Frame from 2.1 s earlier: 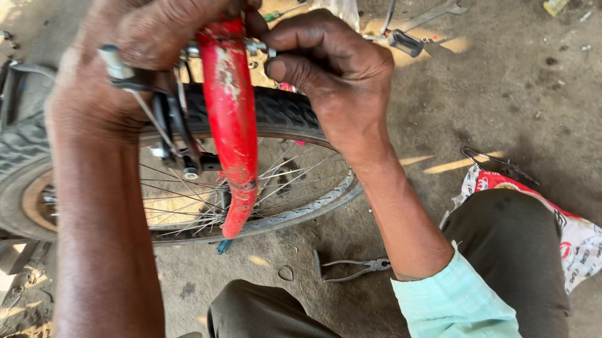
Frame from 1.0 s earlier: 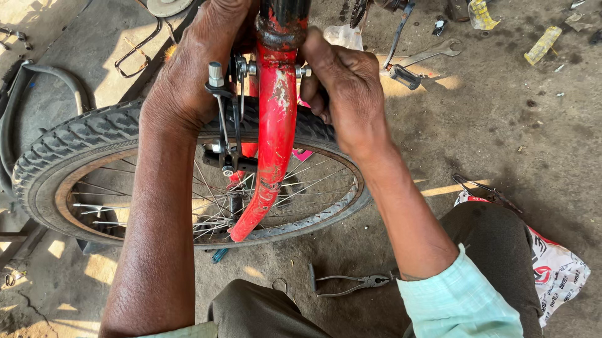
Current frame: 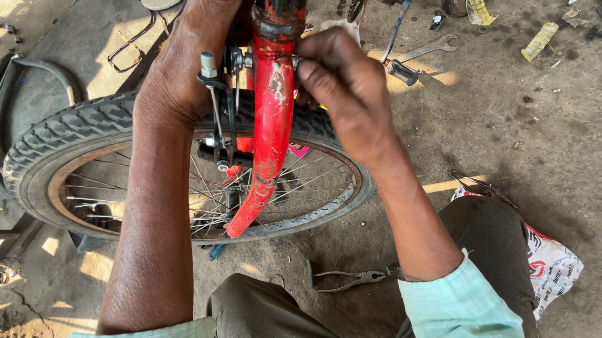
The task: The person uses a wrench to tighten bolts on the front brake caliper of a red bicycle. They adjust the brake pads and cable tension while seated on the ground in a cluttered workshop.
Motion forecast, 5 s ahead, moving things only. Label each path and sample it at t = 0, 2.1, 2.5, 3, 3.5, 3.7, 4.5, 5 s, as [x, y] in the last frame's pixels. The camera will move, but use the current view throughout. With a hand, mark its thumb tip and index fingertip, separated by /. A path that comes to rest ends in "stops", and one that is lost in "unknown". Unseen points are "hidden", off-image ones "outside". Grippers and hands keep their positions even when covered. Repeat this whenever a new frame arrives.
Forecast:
red and black bicycle: [274, 94] [292, 82] [273, 96] [278, 91] [284, 95] [286, 93] [269, 91] [272, 94]
small silver open-end wrench: hidden [415, 178] [343, 122] [314, 108] [440, 62] [524, 60] [356, 138] [330, 121]
black brake caliper: [222, 108] [243, 99] [230, 109] [235, 109] [243, 111] [243, 109] [226, 104] [240, 100]
small steel nut: [297, 63] [295, 68] [295, 68] [295, 68] [295, 68] [295, 68] [295, 68] [287, 74]
left hand: [251, 24]/outside [264, 43]/[263, 16] [251, 19]/outside [254, 24]/outside [245, 41]/outside [244, 39]/outside [175, 56]/[218, 33] [301, 134]/[215, 34]
right hand: [306, 62]/[302, 54] [409, 180]/[408, 174] [346, 136]/[346, 111] [318, 128]/[315, 110] [446, 49]/outside [539, 57]/outside [368, 158]/[366, 129] [331, 132]/[334, 102]

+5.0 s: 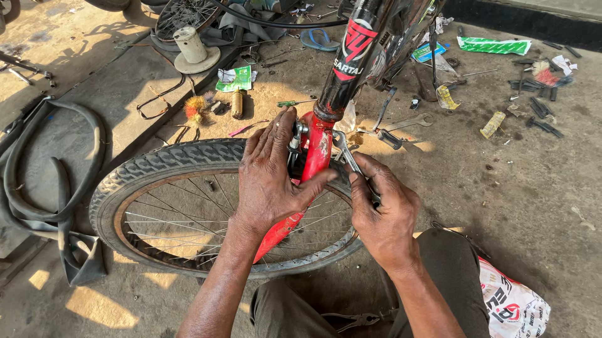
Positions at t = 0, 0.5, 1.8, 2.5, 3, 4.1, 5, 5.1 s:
small silver open-end wrench: [356, 169] [352, 175] [348, 116] [332, 155] [376, 171] [365, 167] [360, 105] [359, 108]
right hand: [355, 177]/[359, 156] [352, 182]/[355, 165] [359, 91]/[364, 90] [333, 163]/[327, 159] [376, 176]/[375, 164] [368, 170]/[368, 162] [388, 36]/[384, 35] [386, 36]/[382, 40]

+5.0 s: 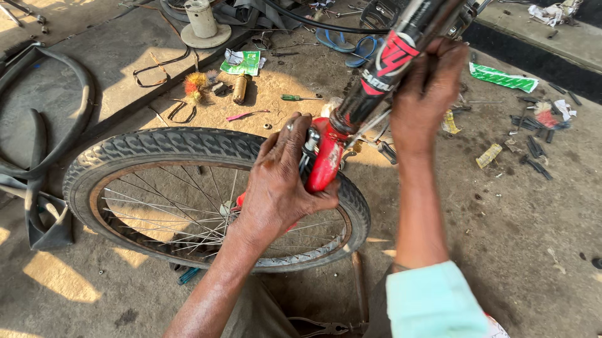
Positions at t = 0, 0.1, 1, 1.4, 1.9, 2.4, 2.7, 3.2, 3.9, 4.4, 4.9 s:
red and black bicycle: [328, 157] [325, 158] [322, 159] [320, 161] [322, 155] [326, 158] [330, 159] [329, 159] [322, 163] [325, 166] [320, 168]
small silver open-end wrench: [378, 120] [379, 124] [367, 193] [342, 186] [366, 167] [391, 150] [424, 180] [361, 189] [341, 181] [366, 192] [379, 227]
black brake caliper: [309, 152] [305, 153] [303, 152] [303, 154] [304, 151] [305, 152] [305, 152] [306, 154] [303, 156] [310, 157] [289, 157]
left hand: [331, 189]/[301, 117] [328, 187]/[301, 115] [334, 195]/[291, 110] [333, 194]/[292, 111] [328, 189]/[297, 116] [329, 187]/[300, 112] [330, 185]/[302, 113] [334, 188]/[300, 113] [333, 194]/[295, 116] [337, 196]/[300, 118] [291, 178]/[247, 109]
right hand: [422, 56]/[419, 55] [419, 55]/[414, 58] [372, 192]/[378, 177] [348, 195]/[351, 179] [404, 142]/[403, 133] [395, 114]/[396, 116] [403, 181]/[413, 156] [348, 199]/[360, 173] [338, 193]/[347, 167] [368, 186]/[358, 169] [381, 230]/[388, 206]

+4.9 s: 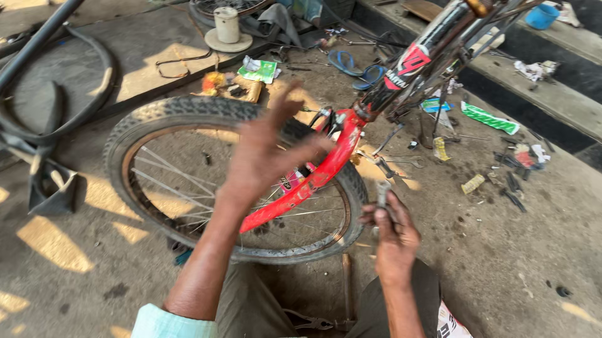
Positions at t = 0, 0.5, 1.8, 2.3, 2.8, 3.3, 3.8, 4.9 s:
red and black bicycle: [345, 144] [339, 135] [343, 151] [338, 153] [330, 154] [329, 155] [331, 149] [339, 146]
small silver open-end wrench: [381, 205] [379, 252] [321, 307] [321, 307] [321, 307] [321, 307] [321, 307] hidden
black brake caliper: [322, 131] [303, 142] [310, 154] [309, 154] [305, 152] [305, 150] [308, 147] [316, 141]
small steel nut: hidden hidden hidden [363, 152] [349, 148] [350, 146] [350, 143] hidden
left hand: [323, 147]/[293, 90] [266, 150]/[280, 164] [287, 178]/[282, 169] [276, 178]/[268, 167] [272, 176]/[266, 164] [272, 175]/[267, 163] [273, 172]/[265, 159] [282, 165]/[266, 148]
right hand: [378, 215]/[386, 196] [374, 244]/[372, 236] [393, 197]/[390, 192] [365, 155]/[363, 146] [348, 151]/[356, 141] [359, 137]/[343, 145] [362, 134]/[346, 147] [324, 300]/[324, 291]

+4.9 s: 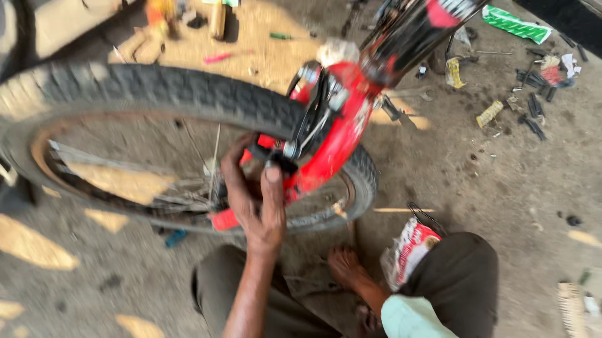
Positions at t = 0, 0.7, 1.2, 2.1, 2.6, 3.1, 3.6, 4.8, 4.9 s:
red and black bicycle: [350, 122] [360, 128] [359, 126] [346, 129] [339, 138] [335, 136] [334, 141] [345, 131] [349, 117]
small silver open-end wrench: hidden hidden [330, 261] [292, 203] [284, 210] [276, 214] [269, 221] [433, 189] [424, 176]
black brake caliper: [315, 117] [322, 125] [323, 121] [313, 119] [308, 124] [302, 125] [302, 130] [304, 126] [309, 113]
left hand: [270, 165]/[243, 136] [303, 176]/[273, 133] [299, 176]/[281, 148] [222, 164]/[263, 146] [233, 160]/[258, 150] [235, 165]/[256, 153] [212, 170]/[249, 151] [265, 176]/[277, 55] [258, 170]/[268, 88]
right hand: [335, 259]/[334, 250] [337, 275]/[337, 269] [335, 267]/[334, 258] [297, 222]/[296, 213] [284, 222]/[283, 216] [280, 221]/[283, 224] [290, 220]/[308, 204] [425, 198]/[428, 181] [417, 187]/[419, 175]

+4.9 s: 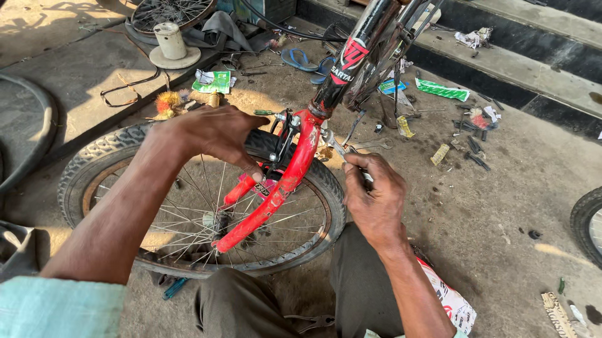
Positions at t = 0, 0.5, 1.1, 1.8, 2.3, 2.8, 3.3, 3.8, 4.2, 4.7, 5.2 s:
small silver open-end wrench: [347, 156] [332, 155] [338, 148] [349, 154] [376, 151] [339, 155] [338, 152] [356, 142] [357, 127] [352, 131] [397, 165]
black brake caliper: [283, 141] [283, 149] [284, 151] [286, 151] [291, 151] [289, 150] [291, 148] [292, 151] [294, 148] [292, 144] [296, 149]
left hand: [253, 177]/[257, 130] [259, 186]/[257, 153] [258, 195]/[251, 155] [261, 193]/[257, 152] [261, 194]/[255, 153] [260, 195]/[253, 153] [260, 195]/[254, 154] [260, 193]/[254, 155] [261, 197]/[254, 160] [257, 193]/[252, 160] [246, 186]/[221, 143]
right hand: [349, 168]/[348, 160] [333, 175]/[334, 162] [348, 147]/[350, 132] [367, 143]/[354, 140] [369, 158]/[365, 145] [340, 166]/[343, 153] [338, 158]/[339, 148] [387, 113]/[380, 102] [385, 86]/[376, 84] [361, 112]/[358, 110] [385, 178]/[381, 167]

